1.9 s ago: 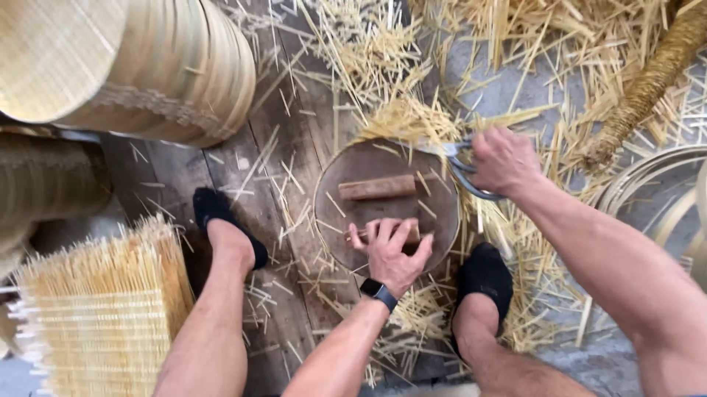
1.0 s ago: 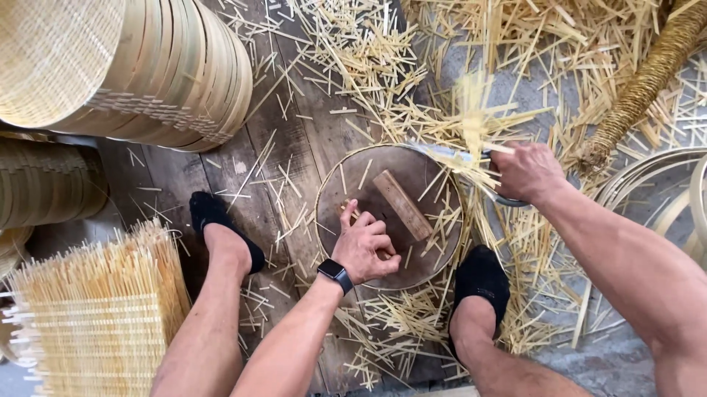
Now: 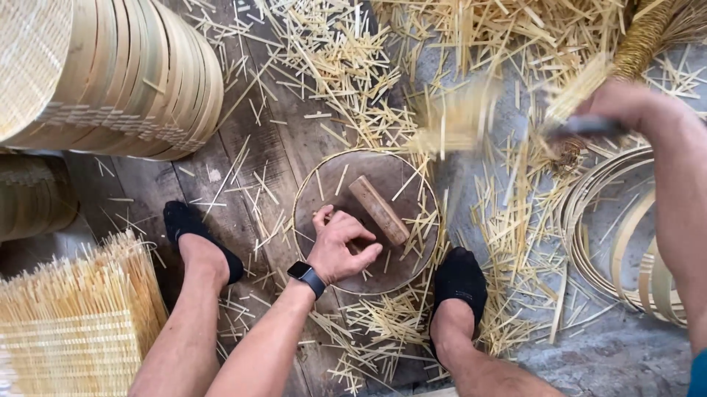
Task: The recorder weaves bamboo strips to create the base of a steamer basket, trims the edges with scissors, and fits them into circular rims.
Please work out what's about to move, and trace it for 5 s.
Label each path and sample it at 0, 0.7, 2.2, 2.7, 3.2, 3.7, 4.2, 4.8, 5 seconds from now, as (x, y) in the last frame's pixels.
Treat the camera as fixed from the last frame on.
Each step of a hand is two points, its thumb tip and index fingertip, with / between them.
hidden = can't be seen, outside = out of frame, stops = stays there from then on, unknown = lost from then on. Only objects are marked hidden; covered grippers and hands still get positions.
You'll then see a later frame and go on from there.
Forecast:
metal scissors: (583, 128) (499, 165) stops
round wooden mold with two handles: (367, 222) (367, 222) (367, 222) (368, 238) (369, 231) (361, 221) (338, 218) (435, 241) (433, 239)
round woven bamboo tray: (367, 222) (367, 222) (367, 222) (368, 238) (370, 230) (362, 220) (336, 217) (327, 189) (277, 187)
bunch of bamboo offcuts: (578, 90) (583, 115) stops
left hand: (377, 248)/(370, 241) (383, 147)/(374, 139) (378, 152)/(372, 154) (300, 208)/(297, 206) (316, 262)/(317, 264) (354, 277)/(358, 270) (322, 274)/(322, 273) (274, 216)/(277, 177) (182, 195)/(225, 184)
right hand: (566, 135)/(573, 139) (430, 220)/(443, 209) (440, 213)/(449, 214) (440, 223)/(452, 222) (437, 241)/(448, 235) (432, 237)/(430, 242) (407, 233)/(426, 200) (458, 232)/(444, 218) (445, 244)/(438, 229)

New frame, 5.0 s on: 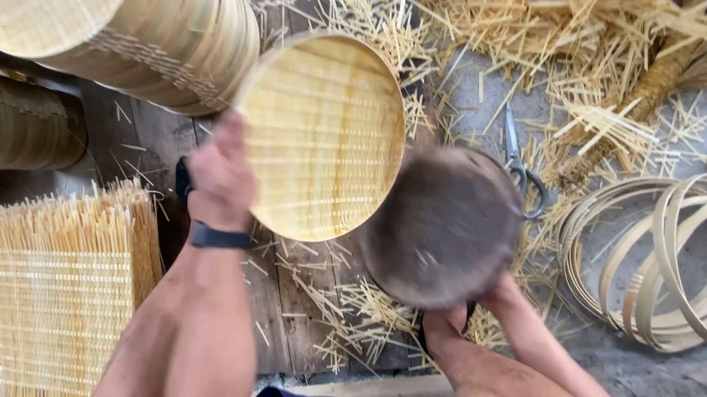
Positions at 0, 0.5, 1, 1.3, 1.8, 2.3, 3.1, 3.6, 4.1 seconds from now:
round wooden mold with two handles: (442, 227) (403, 206) (360, 182) stops
round woven bamboo tray: (318, 137) (378, 177) (391, 133) outside outside (5, 54) stops
left hand: (234, 123)/(265, 131) (308, 125)/(307, 127) (377, 215)/(388, 197) (178, 65)/(199, 56) (66, 21)/outside (153, 255)/(100, 254) (141, 289)/(119, 285) (164, 295)/(140, 290) (161, 301)/(122, 284)
right hand: (449, 239)/(444, 225) (453, 258)/(442, 239) (446, 247)/(438, 236) stops

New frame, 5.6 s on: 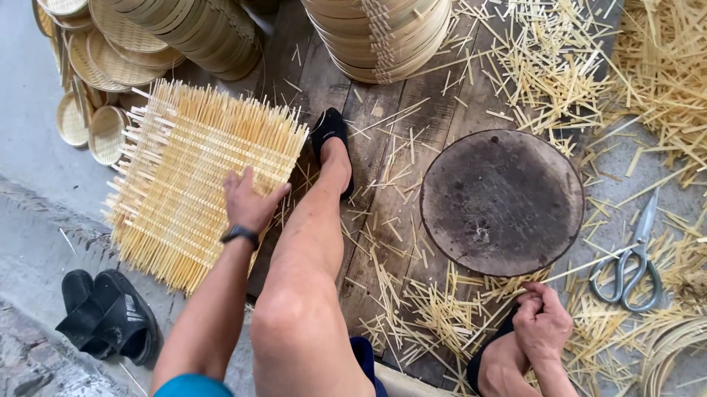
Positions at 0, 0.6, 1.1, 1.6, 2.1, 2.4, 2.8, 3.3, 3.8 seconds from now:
square woven bamboo mat: (204, 182) (113, 221) (514, 220) (503, 225) (501, 224) (503, 218) (507, 215) (525, 216) (525, 216)
left hand: (287, 189)/(248, 169) (255, 153)/(242, 140) (502, 319)/(516, 301) (423, 202)/(397, 181) (434, 211)/(396, 174) (457, 235)/(425, 192) (458, 236)/(429, 192) (489, 296)/(522, 250) (492, 295)/(523, 246)
right hand: (537, 297)/(528, 285) (542, 293)/(534, 282) (592, 282)/(569, 274) (565, 270)/(565, 263) (575, 269)/(575, 260) (553, 265)/(592, 253) (543, 264)/(584, 252) outside outside

